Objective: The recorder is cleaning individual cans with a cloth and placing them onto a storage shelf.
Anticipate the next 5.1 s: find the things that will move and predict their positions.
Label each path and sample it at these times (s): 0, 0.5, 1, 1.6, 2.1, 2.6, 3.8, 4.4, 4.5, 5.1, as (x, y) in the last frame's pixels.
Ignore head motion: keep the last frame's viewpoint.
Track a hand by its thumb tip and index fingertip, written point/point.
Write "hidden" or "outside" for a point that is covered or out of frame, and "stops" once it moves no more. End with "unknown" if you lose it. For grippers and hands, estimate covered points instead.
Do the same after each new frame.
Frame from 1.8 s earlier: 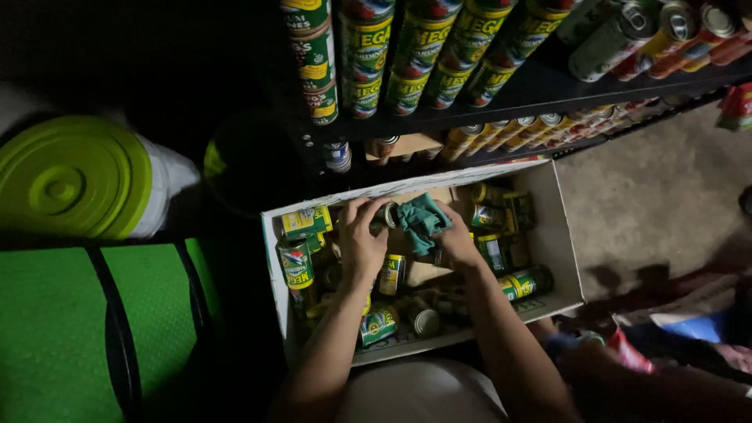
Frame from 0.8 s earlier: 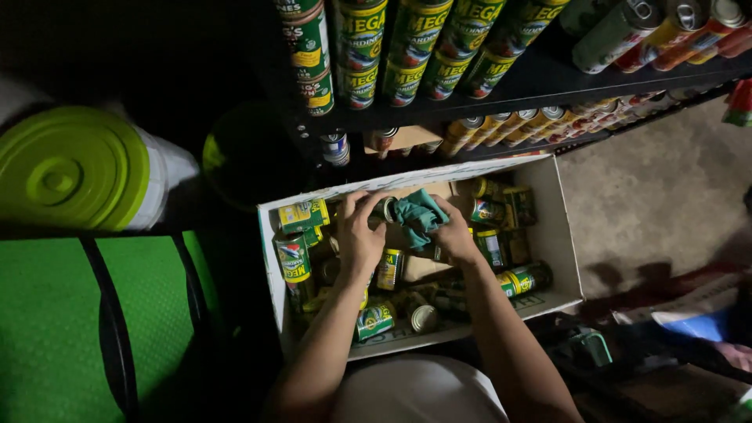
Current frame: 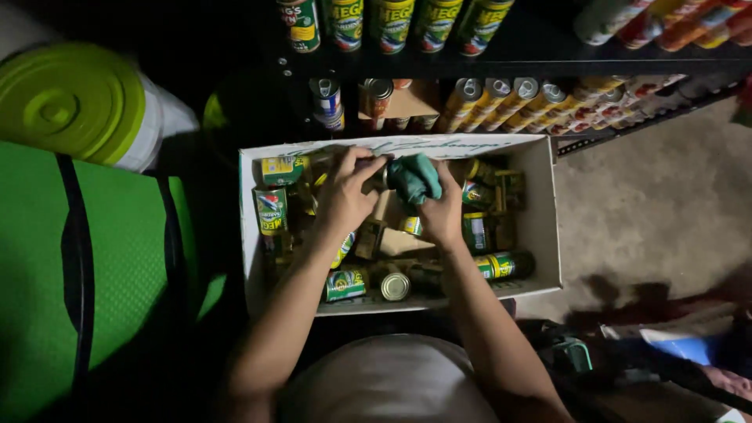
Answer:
teal cleaning cloth: (415, 177) (445, 186) (431, 215) (431, 215) (431, 215) (431, 215) (440, 182) (425, 187) (426, 194) (403, 198)
green and yellow sardine can: (378, 175) (385, 177) (403, 177) (429, 165) (590, 79) outside (552, 67) stops
green and yellow sardine can: (368, 240) (368, 240) (368, 240) (368, 240) (368, 240) (368, 240) (410, 206) (384, 192) (383, 193) (388, 199)
left hand: (374, 192)/(385, 164) (399, 184)/(374, 150) (404, 179)/(386, 156) (415, 165)/(396, 144) (549, 109)/(532, 58) (594, 44)/outside (427, 204)/(401, 164) (420, 191)/(395, 159) (419, 192)/(397, 161) (378, 172)/(391, 181)
right hand: (408, 190)/(412, 161) (441, 197)/(456, 167) (432, 187)/(431, 172) (416, 192)/(433, 163) (549, 99)/(590, 70) (555, 28)/outside (447, 166)/(440, 156) (419, 176)/(422, 182) (413, 182)/(425, 191) (392, 209)/(406, 182)

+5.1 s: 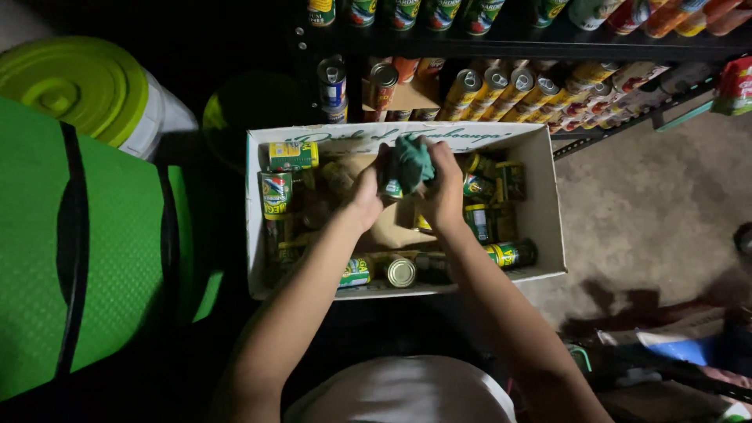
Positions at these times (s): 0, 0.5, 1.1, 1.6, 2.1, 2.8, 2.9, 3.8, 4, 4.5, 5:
teal cleaning cloth: (411, 162) (412, 162) (400, 193) (397, 194) (407, 178) (433, 173) (418, 189) (425, 189) (432, 177) (440, 170) (449, 163)
green and yellow sardine can: (391, 176) (390, 179) (396, 163) (388, 163) (380, 177) (390, 171) (389, 165) (387, 159) (390, 165) (396, 180) (395, 172)
left hand: (380, 154)/(392, 164) (375, 135)/(397, 156) (378, 133)/(402, 155) (376, 136)/(390, 156) (374, 154)/(394, 158) (381, 137)/(397, 150) (375, 136)/(393, 156) (374, 140)/(389, 149) (379, 144)/(394, 153) (390, 149)/(403, 158) (390, 139)/(407, 144)
right hand: (398, 179)/(411, 153) (412, 175)/(411, 141) (391, 209)/(393, 179) (397, 213)/(398, 172) (404, 189)/(406, 161) (423, 192)/(423, 152) (408, 204)/(404, 170) (415, 203)/(411, 170) (419, 180)/(418, 157) (417, 174)/(427, 159) (429, 162)/(430, 148)

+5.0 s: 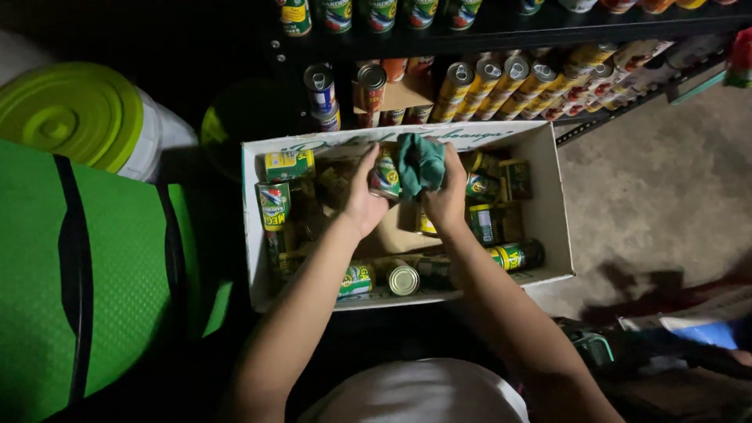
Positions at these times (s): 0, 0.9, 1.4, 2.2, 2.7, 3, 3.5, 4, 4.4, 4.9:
teal cleaning cloth: (419, 165) (405, 189) (401, 200) (411, 180) (402, 190) (412, 176) (411, 172) (407, 184) (414, 180) (406, 180)
green and yellow sardine can: (385, 175) (369, 160) (363, 162) (383, 163) (380, 160) (384, 163) (383, 163) (385, 161) (389, 160) (378, 156)
left hand: (378, 143)/(397, 146) (369, 150)/(381, 157) (375, 151)/(375, 162) (380, 175)/(395, 151) (376, 168)/(387, 146) (376, 175)/(397, 148) (387, 171)/(394, 144) (378, 175)/(396, 149) (382, 170)/(403, 145) (377, 170)/(387, 142)
right hand: (417, 163)/(417, 149) (415, 195)/(400, 172) (408, 197)/(404, 197) (409, 179)/(407, 158) (397, 181)/(394, 172) (411, 174)/(407, 160) (407, 167)/(408, 158) (397, 178)/(400, 167) (406, 175)/(406, 160) (399, 181)/(400, 167)

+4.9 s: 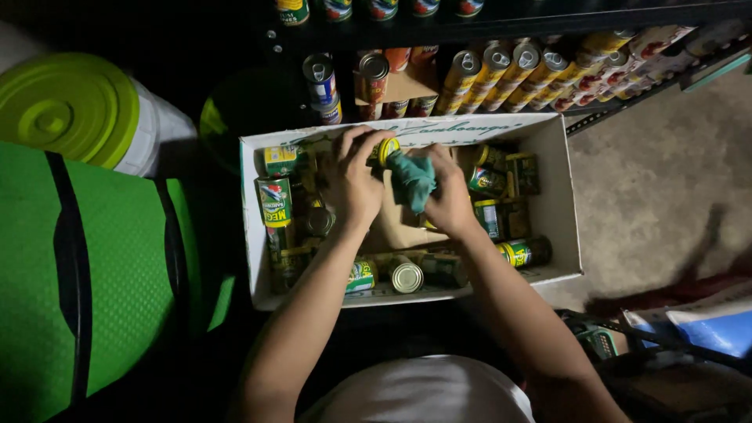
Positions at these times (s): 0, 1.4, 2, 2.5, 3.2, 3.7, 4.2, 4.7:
teal cleaning cloth: (412, 177) (442, 168) (620, 19) outside (633, 18) (460, 179) (458, 174) (465, 161)
green and yellow sardine can: (383, 153) (413, 152) outside outside outside hidden hidden hidden
green and yellow sardine can: (438, 217) (438, 217) (438, 217) (438, 217) (438, 217) (430, 222) (422, 211) (420, 186)
left hand: (382, 165)/(393, 137) (407, 172)/(383, 142) (518, 47)/outside outside (523, 63)/outside (409, 221)/(414, 208) (420, 227)/(427, 191) (401, 160)/(414, 151)
right hand: (405, 178)/(407, 163) (426, 173)/(425, 152) (579, 37)/outside outside (609, 6)/outside (467, 190)/(464, 155) (469, 191)/(467, 155) (460, 166)/(477, 147)

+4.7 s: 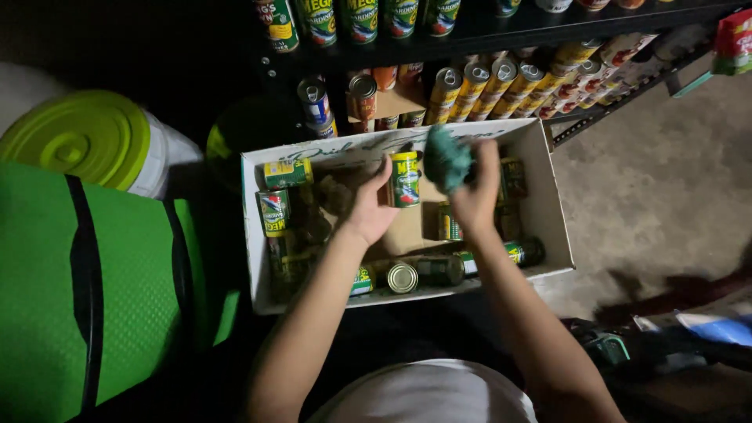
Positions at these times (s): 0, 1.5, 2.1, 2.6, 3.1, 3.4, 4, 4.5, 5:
teal cleaning cloth: (448, 159) (376, 214) (387, 213) (396, 202) (415, 182) (387, 220) (436, 207) (422, 208) (431, 199)
green and yellow sardine can: (405, 179) (385, 178) (394, 181) (400, 179) (399, 185) (395, 184) (384, 172) (398, 175) (391, 173)
left hand: (391, 161)/(403, 155) (360, 151)/(388, 189) (369, 156)/(398, 178) (376, 156)/(401, 173) (381, 156)/(404, 179) (380, 156)/(404, 181) (363, 151)/(389, 159) (376, 156)/(403, 160) (375, 158)/(394, 161)
right hand: (444, 164)/(457, 145) (384, 229)/(382, 217) (405, 236)/(404, 214) (405, 225)/(412, 205) (406, 204)/(427, 183) (397, 253)/(398, 224) (447, 239)/(443, 201) (417, 223)/(411, 200) (436, 224)/(423, 182)

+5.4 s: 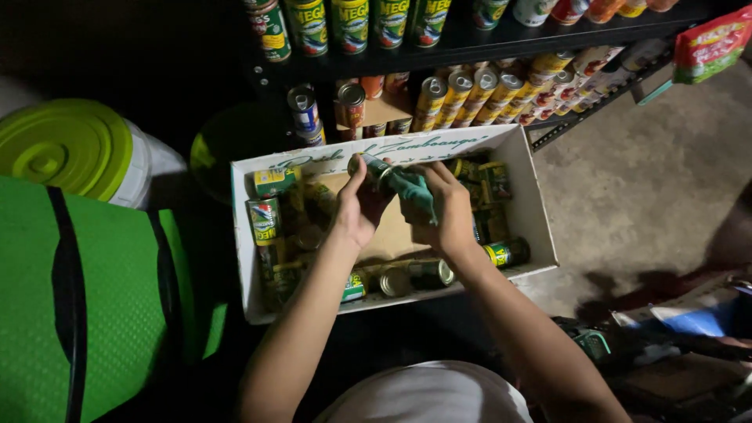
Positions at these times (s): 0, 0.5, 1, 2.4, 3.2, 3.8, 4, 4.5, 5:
teal cleaning cloth: (412, 193) (400, 203) (440, 203) (394, 194) (398, 203) (405, 201) (404, 199) (411, 194) (399, 211)
left hand: (356, 156)/(377, 158) (358, 154)/(377, 155) (401, 180)/(374, 153) (391, 167)/(386, 156) (396, 173)/(392, 159) (385, 178)/(387, 159) (385, 175)/(390, 157) (388, 174)/(391, 157) (396, 170)/(384, 154)
right hand: (407, 218)/(406, 176) (390, 214)/(388, 182) (426, 203)/(430, 180) (399, 212)/(393, 183) (392, 205)/(389, 186) (413, 216)/(398, 187) (408, 212)/(402, 188) (417, 210)/(405, 171) (402, 222)/(388, 197)

